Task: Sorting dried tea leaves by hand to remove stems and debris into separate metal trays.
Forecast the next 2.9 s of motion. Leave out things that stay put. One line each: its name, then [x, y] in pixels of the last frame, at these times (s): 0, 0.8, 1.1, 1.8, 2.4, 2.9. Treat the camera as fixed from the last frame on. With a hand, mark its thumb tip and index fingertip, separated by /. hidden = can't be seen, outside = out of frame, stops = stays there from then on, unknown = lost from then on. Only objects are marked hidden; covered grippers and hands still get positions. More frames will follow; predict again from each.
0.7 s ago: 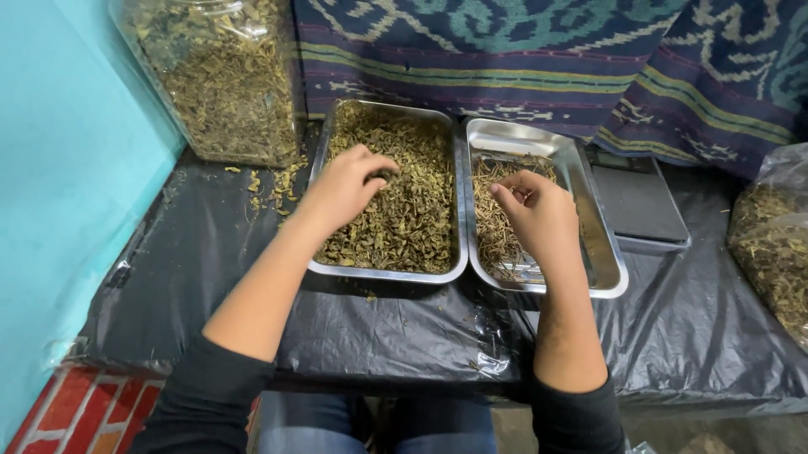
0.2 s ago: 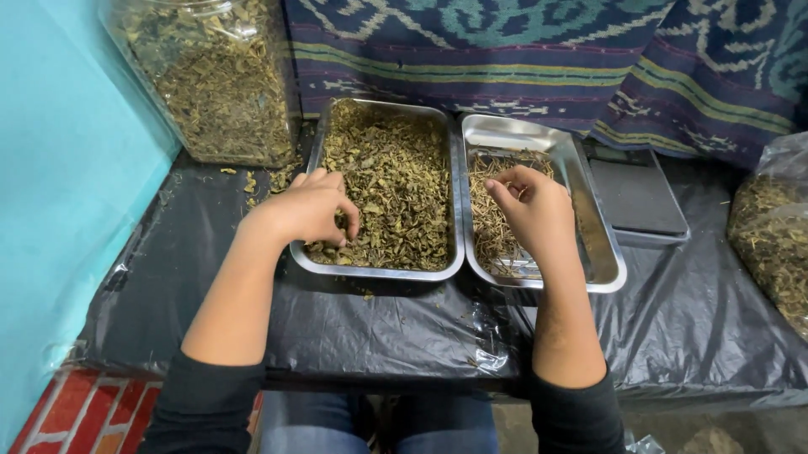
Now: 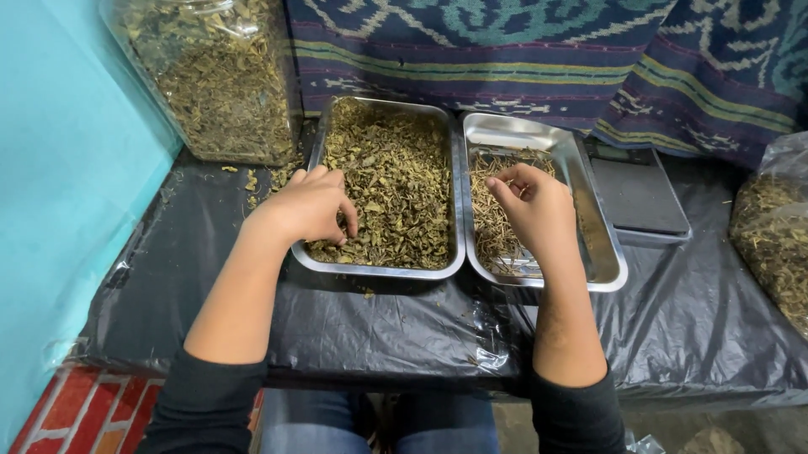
small dried tea stem with leaf: hidden hidden hidden [401, 193] [422, 210] [424, 201]
left hand: [340, 244]/[346, 240] [416, 209]/[407, 210] [404, 197]/[398, 201] [404, 190]/[400, 193] [428, 201]/[422, 209] [418, 194]/[420, 200]
right hand: [492, 185]/[494, 184] [419, 225]/[421, 231] [453, 204]/[456, 207] [476, 189]/[483, 194] [423, 218]/[423, 211] [427, 208]/[424, 207]

